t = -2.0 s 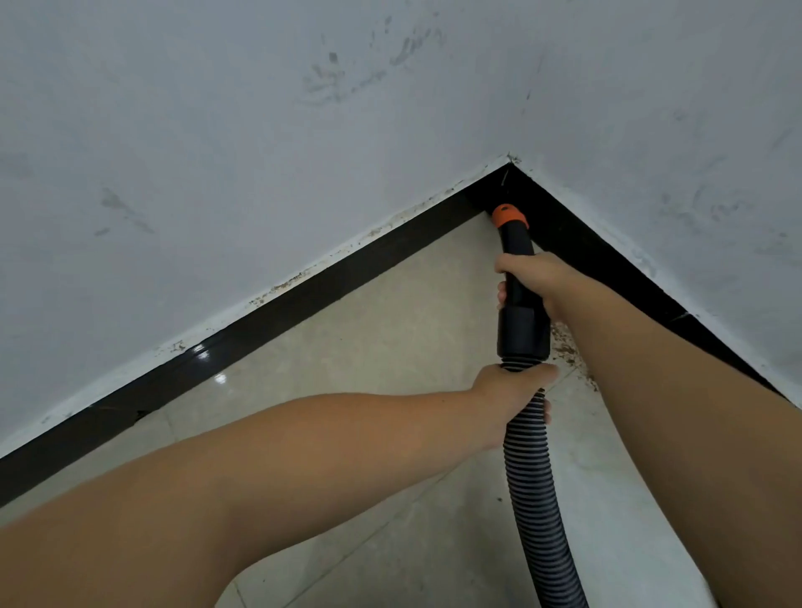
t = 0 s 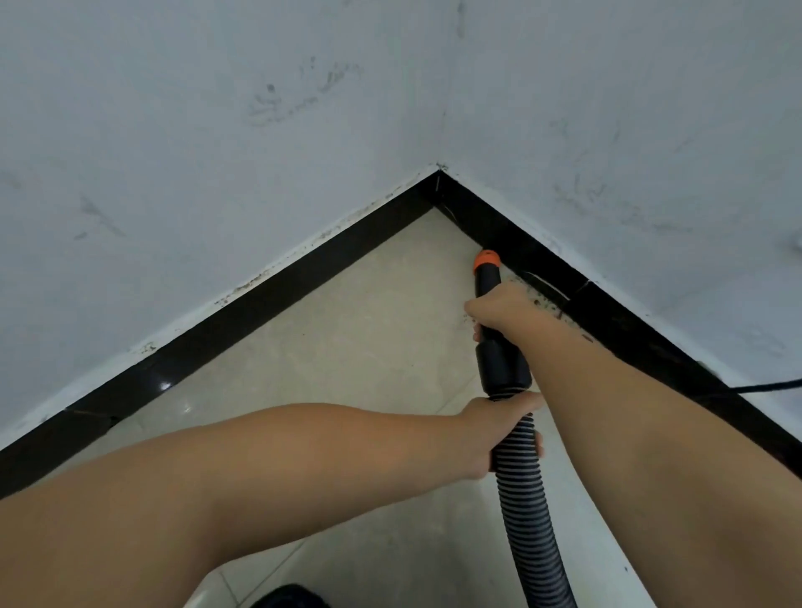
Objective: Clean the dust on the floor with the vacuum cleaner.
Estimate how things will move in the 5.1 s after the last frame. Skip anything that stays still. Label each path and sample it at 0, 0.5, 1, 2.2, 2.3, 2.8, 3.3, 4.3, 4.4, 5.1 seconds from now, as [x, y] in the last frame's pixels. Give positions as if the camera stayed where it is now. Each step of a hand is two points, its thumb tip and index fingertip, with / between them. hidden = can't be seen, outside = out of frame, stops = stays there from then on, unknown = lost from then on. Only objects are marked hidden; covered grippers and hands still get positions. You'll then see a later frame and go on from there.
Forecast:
vacuum hose with black and orange nozzle: [504, 372] [466, 405] [488, 515] [441, 441] [452, 445] [530, 544] [498, 478] [540, 494] [555, 496] [477, 408]
right hand: [474, 313]/[483, 311] [422, 347]/[434, 342] [469, 418]/[482, 416] [437, 364]/[447, 365] [450, 368]/[460, 368] [535, 451]/[544, 454] [497, 396]/[508, 398] [546, 414]/[558, 419] [562, 418]/[575, 425] [475, 338]/[487, 340]

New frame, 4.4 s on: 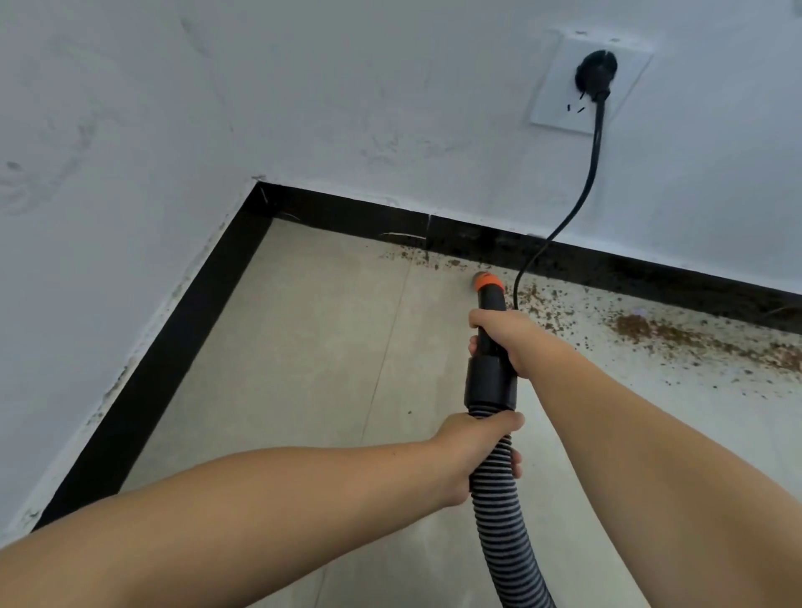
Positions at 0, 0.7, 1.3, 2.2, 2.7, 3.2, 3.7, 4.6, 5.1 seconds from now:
vacuum hose with black and orange nozzle: [490, 385] [402, 360] [474, 372] [393, 356] [451, 400] [603, 532] [772, 535] [692, 544] [659, 535]
black power cord: [516, 288] [516, 288] [516, 288] [516, 288] [516, 288] [516, 288] [516, 288] [424, 348] [455, 367]
left hand: [521, 422]/[511, 433] [438, 383]/[431, 397] [506, 406]/[497, 418] [435, 368]/[432, 380] [498, 420]/[494, 435] [673, 603]/outside [737, 546]/[724, 541] [445, 430]/[440, 427] [519, 496]/[521, 456]
right hand: [466, 328]/[477, 327] [370, 307]/[380, 303] [452, 315]/[461, 314] [349, 307]/[358, 303] [407, 339]/[413, 337] [543, 436]/[552, 437] [727, 427]/[738, 434] [633, 438]/[643, 440] [599, 442]/[610, 443]

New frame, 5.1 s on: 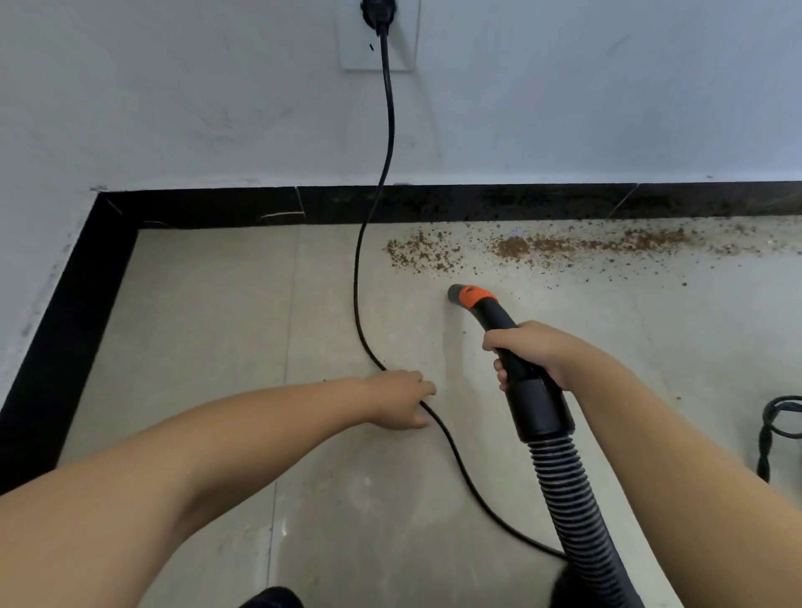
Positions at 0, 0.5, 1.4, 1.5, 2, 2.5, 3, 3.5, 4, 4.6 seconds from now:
vacuum hose with black and orange nozzle: [540, 411] [504, 393] [483, 375] [465, 364] [562, 378] [587, 463] [600, 382] [545, 356] [523, 351] [461, 334]
black power cord: [358, 326] [367, 311] stops
left hand: [434, 421]/[434, 388] [562, 421]/[557, 433] [536, 409]/[527, 423] [513, 397]/[504, 413] [609, 420]/[593, 432] [661, 516]/[649, 534] [653, 424]/[636, 432] [596, 391]/[583, 401] [571, 382]/[556, 392] [507, 357]/[499, 370]
right hand: [481, 350]/[491, 349] [444, 341]/[449, 337] [434, 324]/[443, 321] [422, 314]/[431, 312] [517, 322]/[523, 324] [509, 395]/[516, 392] [554, 324]/[563, 322] [502, 304]/[507, 302] [473, 301]/[479, 301] [417, 288]/[424, 285]

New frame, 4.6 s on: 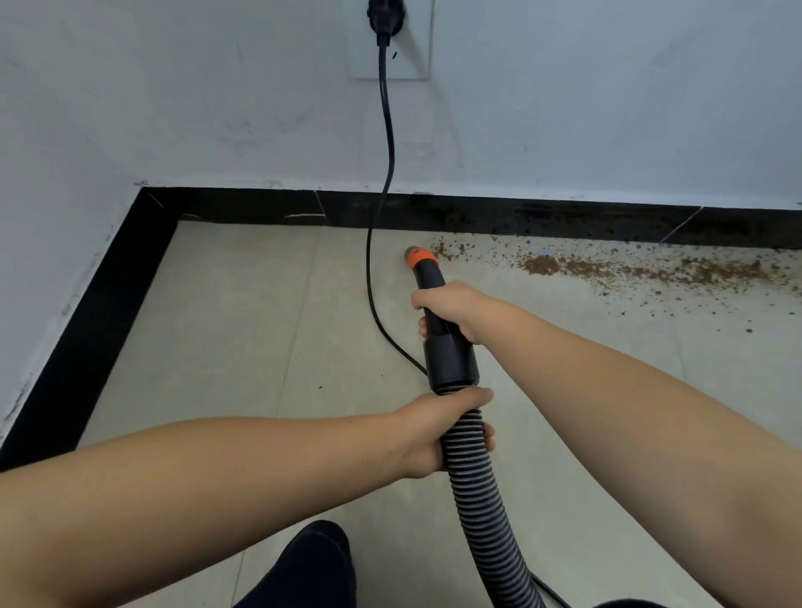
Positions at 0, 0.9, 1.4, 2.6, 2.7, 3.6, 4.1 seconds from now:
vacuum hose with black and orange nozzle: [451, 365] [593, 387] [551, 378] [577, 357] [570, 348] [476, 342] [545, 362]
left hand: [494, 399]/[483, 412] [630, 434]/[615, 439] [595, 424]/[578, 432] [613, 398]/[595, 404] [606, 388]/[588, 395] [515, 374]/[504, 386] [583, 407]/[564, 416]
right hand: [414, 309]/[423, 306] [566, 320]/[572, 323] [518, 316]/[526, 314] [551, 297]/[556, 298] [545, 290]/[551, 291] [443, 288]/[451, 287] [514, 304]/[523, 303]

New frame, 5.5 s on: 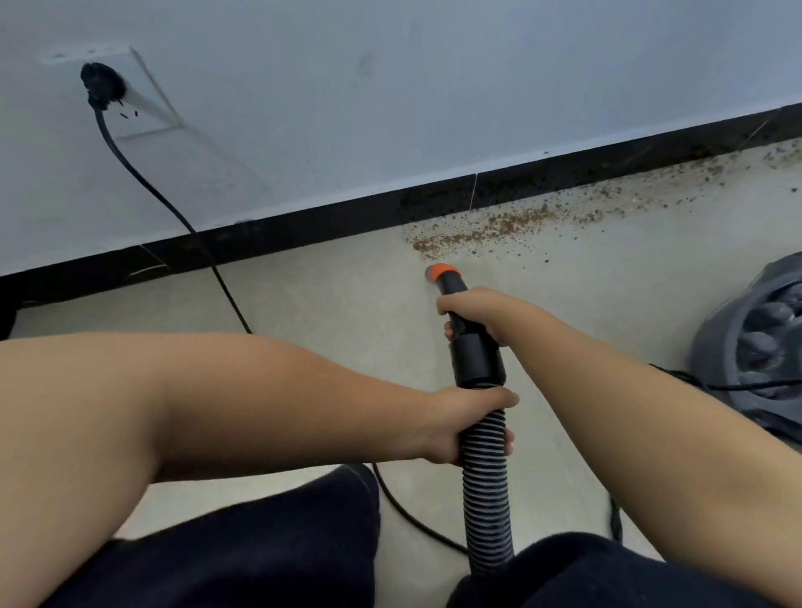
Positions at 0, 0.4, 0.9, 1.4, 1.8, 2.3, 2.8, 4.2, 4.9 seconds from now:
vacuum hose with black and orange nozzle: [477, 364] [550, 336] [522, 351] [587, 347] [517, 349] [538, 319] [509, 324] [497, 292] [465, 298]
left hand: [519, 406]/[504, 413] [582, 370]/[566, 377] [561, 385]/[546, 391] [619, 386]/[603, 393] [554, 385]/[539, 391] [568, 347]/[555, 355] [542, 351]/[531, 360] [522, 315]/[513, 323] [494, 321]/[485, 329]
right hand: [441, 314]/[449, 311] [516, 287]/[523, 288] [486, 299]/[494, 298] [555, 296]/[563, 298] [481, 298]/[489, 298] [508, 272]/[515, 272] [473, 277]/[481, 276] [475, 247]/[482, 248] [435, 256]/[441, 255]

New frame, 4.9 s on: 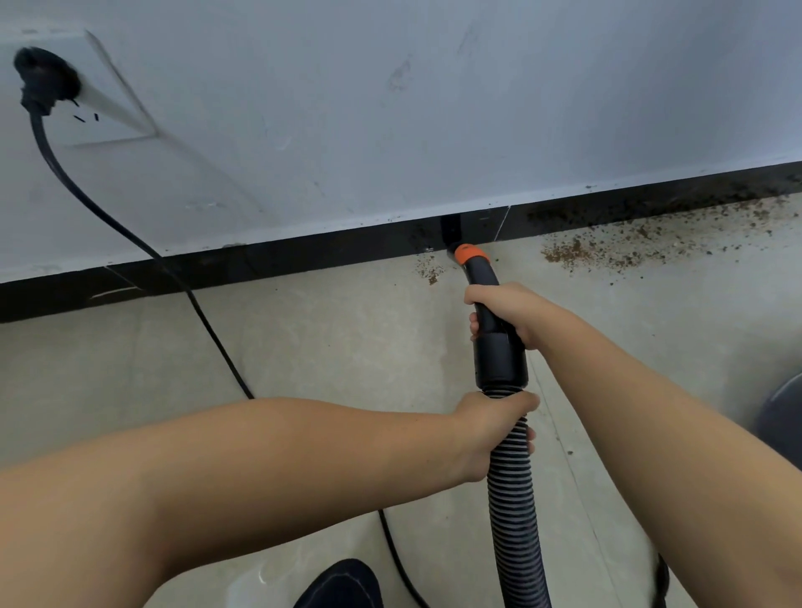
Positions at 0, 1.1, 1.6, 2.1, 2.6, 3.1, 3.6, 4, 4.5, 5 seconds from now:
vacuum hose with black and orange nozzle: [500, 364] [487, 399] [447, 371] [527, 390] [584, 393] [548, 359] [609, 390] [552, 348] [589, 372] [578, 352]
left hand: [538, 402]/[526, 410] [534, 440]/[522, 448] [484, 410]/[471, 421] [560, 435]/[545, 442] [620, 444]/[601, 446] [578, 409]/[566, 416] [638, 446]/[620, 450] [581, 396]/[570, 404] [618, 421]/[601, 426] [605, 399]/[591, 406]
right hand: [463, 305]/[469, 304] [437, 339]/[445, 335] [416, 313]/[425, 310] [515, 318]/[526, 323] [567, 334]/[576, 334] [535, 304]/[546, 305] [602, 333]/[610, 335] [541, 292]/[549, 294] [581, 311]/[589, 316] [572, 294]/[581, 297]

